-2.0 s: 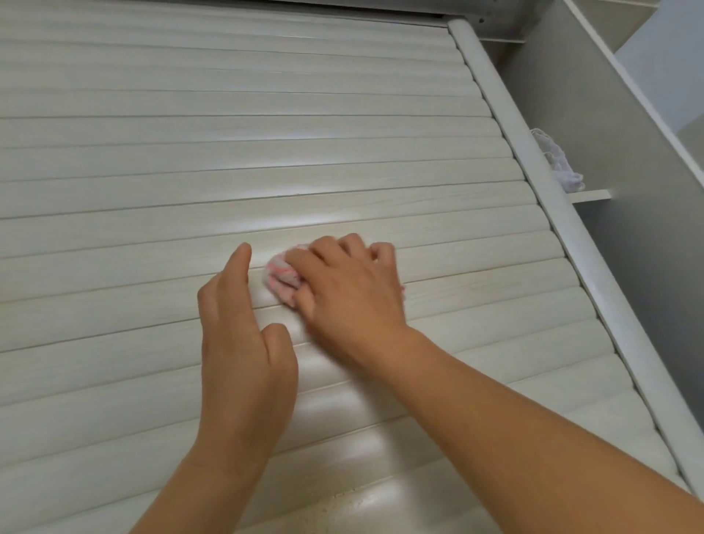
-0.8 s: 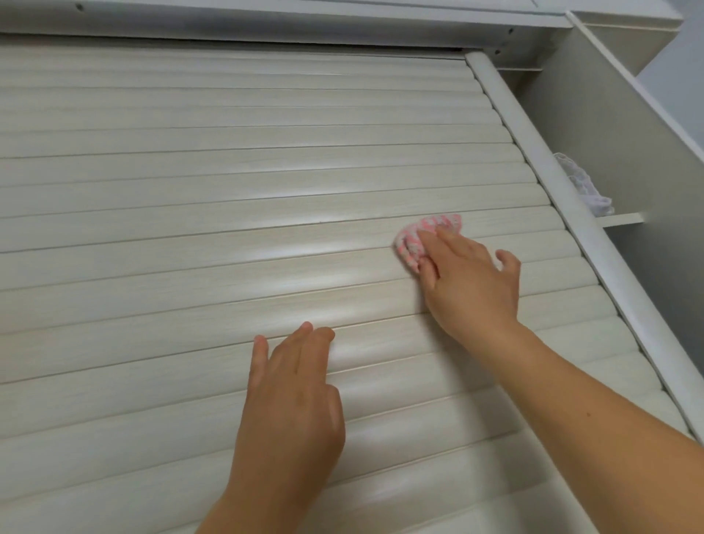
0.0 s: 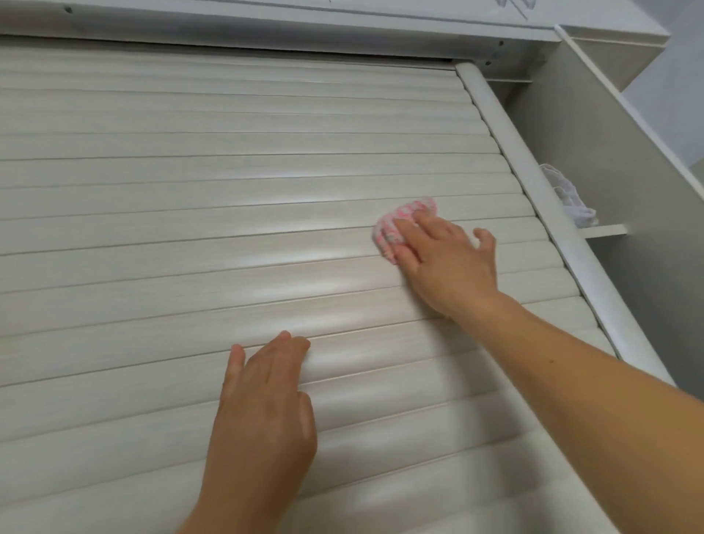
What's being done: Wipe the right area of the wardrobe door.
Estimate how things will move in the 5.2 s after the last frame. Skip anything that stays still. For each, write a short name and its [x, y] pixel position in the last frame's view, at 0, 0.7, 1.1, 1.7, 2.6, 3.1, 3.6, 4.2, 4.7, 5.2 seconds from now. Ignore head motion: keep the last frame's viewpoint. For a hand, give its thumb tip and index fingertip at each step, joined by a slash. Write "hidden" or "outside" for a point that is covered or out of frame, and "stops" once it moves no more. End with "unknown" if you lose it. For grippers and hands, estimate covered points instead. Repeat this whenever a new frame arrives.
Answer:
pink and white cloth: [401, 226] [414, 259] [269, 335] [485, 314] [563, 301] [450, 327] [570, 318] [551, 363] [514, 440] [453, 465]
left hand: [286, 393]/[307, 338] [258, 396]/[282, 340] [200, 420]/[222, 377] [311, 422]/[307, 375] [371, 399]/[372, 344] [370, 400]/[369, 343] [366, 403]/[367, 344] [366, 405]/[370, 337] [366, 425]/[373, 349] [369, 469]/[379, 378]
right hand: [399, 241]/[394, 217] [399, 277]/[401, 249] [260, 389]/[245, 343] [481, 341]/[477, 303] [564, 301]/[559, 292] [462, 339]/[450, 329] [576, 339]/[563, 312] [555, 365]/[540, 350] [537, 457]/[504, 437] [479, 489]/[438, 461]

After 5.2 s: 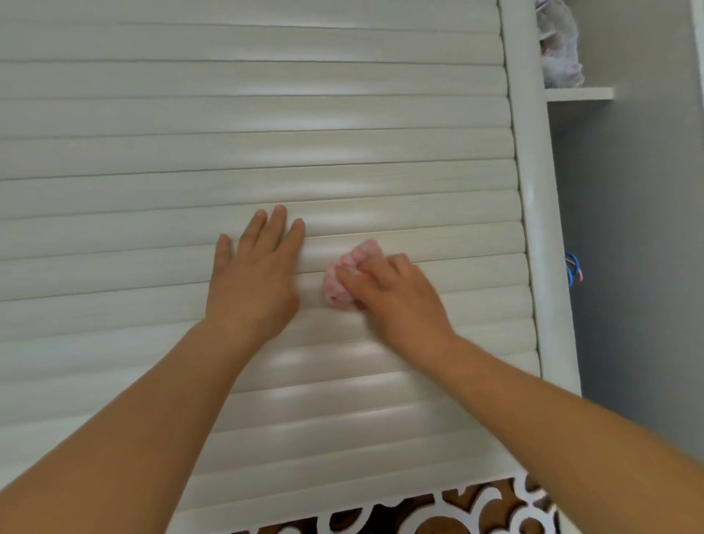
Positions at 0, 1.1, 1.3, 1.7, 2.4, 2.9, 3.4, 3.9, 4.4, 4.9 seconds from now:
pink and white cloth: [349, 275] [296, 294] [354, 247] [177, 250] [148, 215] [63, 217] [34, 142] outside outside outside
left hand: [280, 268]/[296, 206] [172, 301]/[210, 267] [148, 299]/[189, 263] [112, 306]/[151, 272] [111, 283]/[106, 296] outside/[33, 282] outside outside outside outside
right hand: [362, 291]/[339, 273] [306, 308]/[294, 287] [355, 254]/[355, 233] [178, 273]/[176, 255] [157, 210]/[155, 194] [69, 223]/[67, 202] [24, 179]/[35, 143] outside outside outside

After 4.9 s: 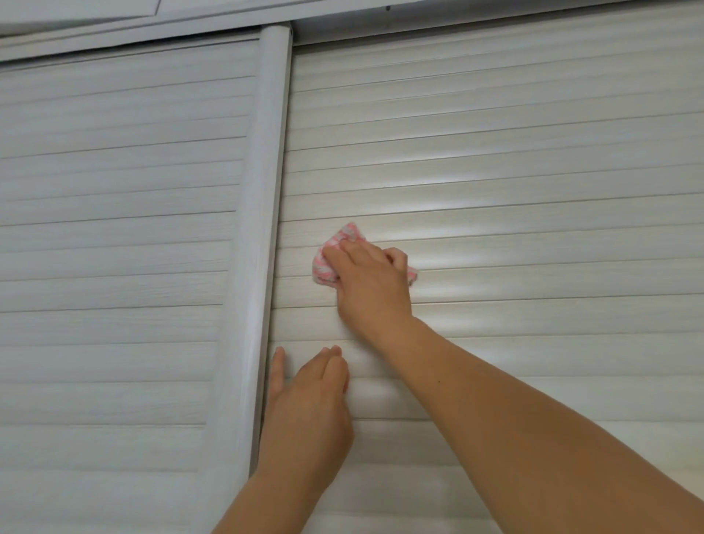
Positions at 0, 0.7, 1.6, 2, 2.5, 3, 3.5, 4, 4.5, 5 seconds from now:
pink and white cloth: [339, 255] [423, 256] [403, 209] [310, 240] [324, 337] [384, 266] [292, 313] [464, 302] [414, 313] [529, 271]
left hand: [323, 402]/[349, 382] [315, 374]/[341, 371] [322, 360]/[341, 358] [312, 373]/[331, 377] [308, 408]/[325, 408] [306, 410]/[328, 398] [309, 402]/[327, 400] [307, 396]/[326, 408] [315, 390]/[331, 398] [324, 399]/[340, 409]
right hand: [347, 285]/[330, 256] [432, 255]/[427, 240] [416, 211]/[411, 197] [315, 232]/[310, 227] [326, 327]/[309, 322] [401, 263]/[387, 248] [315, 328]/[296, 315] [496, 302]/[471, 291] [427, 300]/[423, 295] [551, 277]/[544, 258]

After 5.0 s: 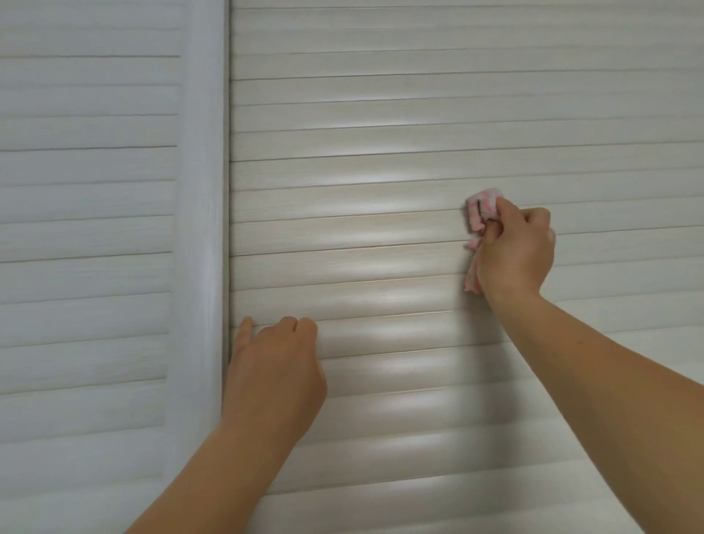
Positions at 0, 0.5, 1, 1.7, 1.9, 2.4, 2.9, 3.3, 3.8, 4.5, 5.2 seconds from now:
pink and white cloth: [483, 214] [292, 274] [401, 285] [458, 270] [383, 281] [328, 412] [283, 339] [365, 399] [380, 367] [364, 358] [484, 351]
left hand: [295, 341]/[312, 348] [291, 374]/[303, 378] [294, 360]/[309, 351] [293, 368]/[306, 369] [295, 371]/[307, 378] [283, 454]/[299, 454] [248, 457]/[270, 456] [271, 478]/[294, 477] [297, 465]/[329, 429] outside/[335, 432] [336, 473]/[366, 393]
right hand: [503, 217]/[496, 201] [306, 277]/[287, 261] [412, 291]/[402, 285] [474, 278]/[462, 262] [398, 298]/[383, 270] [347, 410]/[319, 394] [298, 355]/[278, 329] [386, 401]/[367, 389] [396, 391]/[389, 355] [390, 379]/[379, 354] [504, 365]/[496, 328]

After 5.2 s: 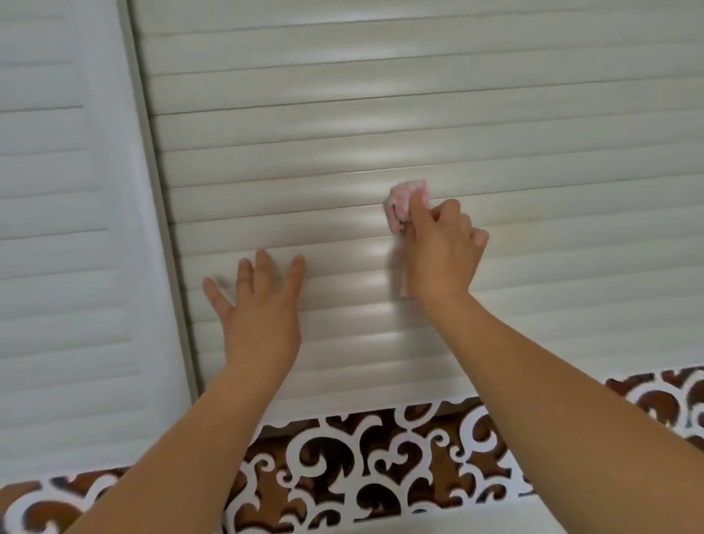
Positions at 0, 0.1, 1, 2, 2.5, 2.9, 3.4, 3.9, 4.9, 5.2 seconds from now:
pink and white cloth: [406, 208] [368, 240] [305, 269] [348, 331] [449, 305] [407, 285] [434, 271] [537, 260] [520, 238] [584, 231]
left hand: [273, 303]/[295, 242] [265, 308]/[295, 245] [214, 292]/[239, 234] [251, 318]/[288, 271] [290, 319]/[312, 268] [328, 316]/[347, 276] [399, 277]/[418, 248] [439, 292]/[437, 235] stops
right hand: [420, 219]/[419, 187] [379, 271]/[374, 227] [323, 281]/[304, 264] [354, 338]/[353, 324] [460, 306]/[461, 293] [425, 306]/[416, 295] [453, 290]/[447, 264] [558, 304]/[553, 278] [538, 261]/[525, 243] [609, 248]/[596, 222]

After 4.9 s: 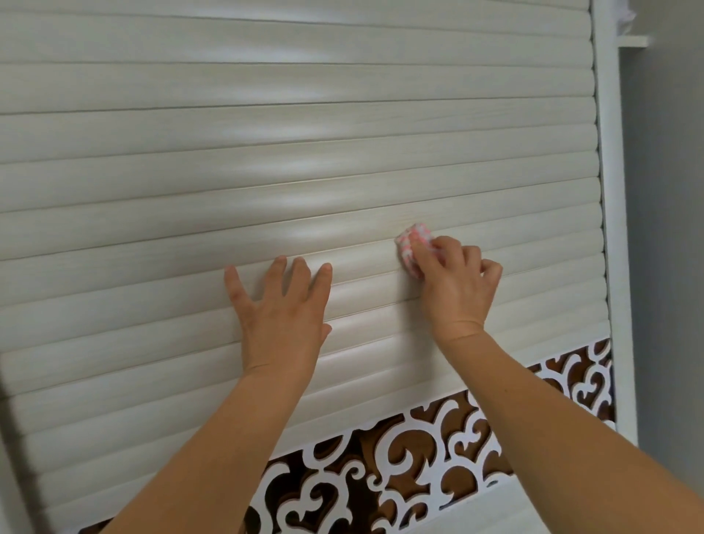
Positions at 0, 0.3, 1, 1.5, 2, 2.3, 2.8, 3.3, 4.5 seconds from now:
pink and white cloth: [415, 249] [470, 238] [434, 233] [435, 215] [389, 209] [494, 193] [355, 210] [428, 186] [566, 197]
left hand: [331, 313]/[326, 252] [336, 312]/[330, 249] [316, 344]/[309, 279] [341, 297]/[333, 261] [319, 324]/[311, 283] [318, 326]/[311, 283] [316, 325]/[312, 270] [372, 289]/[381, 212] [386, 287]/[385, 211]
right hand: [432, 271]/[419, 254] [491, 253]/[479, 229] [453, 257]/[437, 230] [440, 220]/[445, 193] [400, 240]/[380, 212] [487, 218]/[478, 188] [353, 255]/[344, 220] [425, 239]/[419, 191] [551, 218]/[565, 184]

